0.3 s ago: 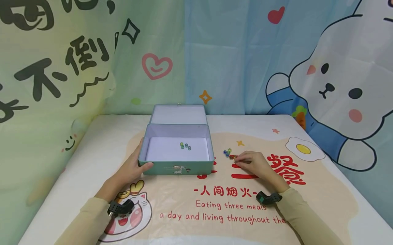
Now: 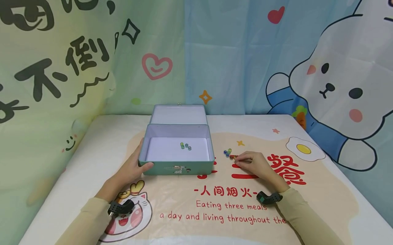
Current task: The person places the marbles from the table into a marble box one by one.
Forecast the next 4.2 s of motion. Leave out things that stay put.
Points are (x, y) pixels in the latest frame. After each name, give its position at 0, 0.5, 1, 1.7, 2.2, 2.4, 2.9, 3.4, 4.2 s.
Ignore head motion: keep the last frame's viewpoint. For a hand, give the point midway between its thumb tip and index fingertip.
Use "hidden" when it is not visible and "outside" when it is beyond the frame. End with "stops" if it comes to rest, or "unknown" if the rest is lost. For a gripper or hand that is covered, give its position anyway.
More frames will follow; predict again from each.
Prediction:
clear bluish glass marble: (232, 157) (232, 157) (231, 157) (231, 157) (230, 158) (229, 157) (221, 152) (212, 141) (195, 129)
right hand: (239, 162) (238, 161) (237, 159) (235, 157) (233, 157) (232, 157) (225, 152) (215, 141) (199, 131)

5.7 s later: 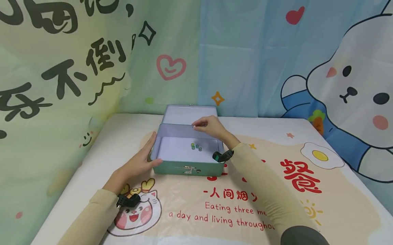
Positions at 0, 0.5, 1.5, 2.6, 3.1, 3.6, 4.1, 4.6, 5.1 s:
clear bluish glass marble: (194, 127) (193, 132) (195, 140) (197, 143) stops
right hand: (198, 127) (198, 132) (200, 141) (202, 143) (202, 142) (200, 140) (197, 135) (202, 131) (220, 132)

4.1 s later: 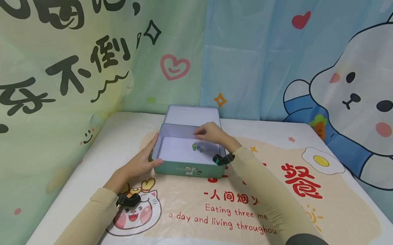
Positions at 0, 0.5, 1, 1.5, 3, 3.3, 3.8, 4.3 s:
right hand: (199, 136) (204, 132) (222, 134) (237, 142) (249, 160) stops

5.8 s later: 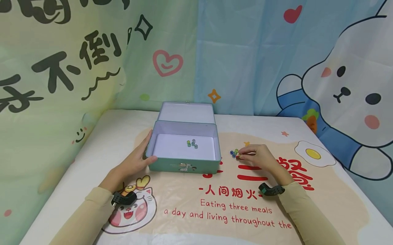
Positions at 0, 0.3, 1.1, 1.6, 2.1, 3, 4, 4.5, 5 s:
yellow-green glass marble: (238, 157) (236, 154) (234, 152) (230, 149) (225, 144) (211, 135) (200, 124) (193, 122) (190, 124)
right hand: (243, 155) (242, 154) (237, 153) (234, 149) (228, 144) (215, 134) (204, 124) (198, 123) (194, 124)

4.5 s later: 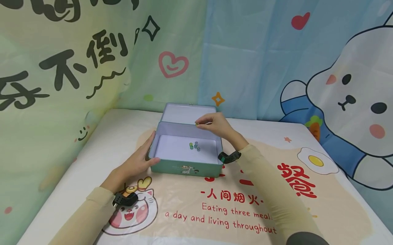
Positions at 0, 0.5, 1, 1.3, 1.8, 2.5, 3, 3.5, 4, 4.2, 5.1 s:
yellow-green glass marble: (197, 125) (194, 126) (192, 131) (192, 135) (194, 139) (194, 141) (194, 142) (194, 143) hidden hidden (195, 144)
right hand: (201, 125) (198, 127) (195, 131) (196, 135) (197, 139) (198, 141) (198, 142) (199, 143) (196, 141) (195, 140) (201, 128)

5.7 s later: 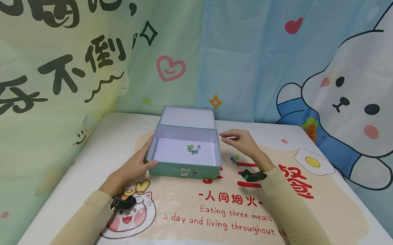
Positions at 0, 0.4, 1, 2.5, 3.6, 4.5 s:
right hand: (226, 137) (235, 143) (239, 147) (239, 156) (238, 154) (238, 151)

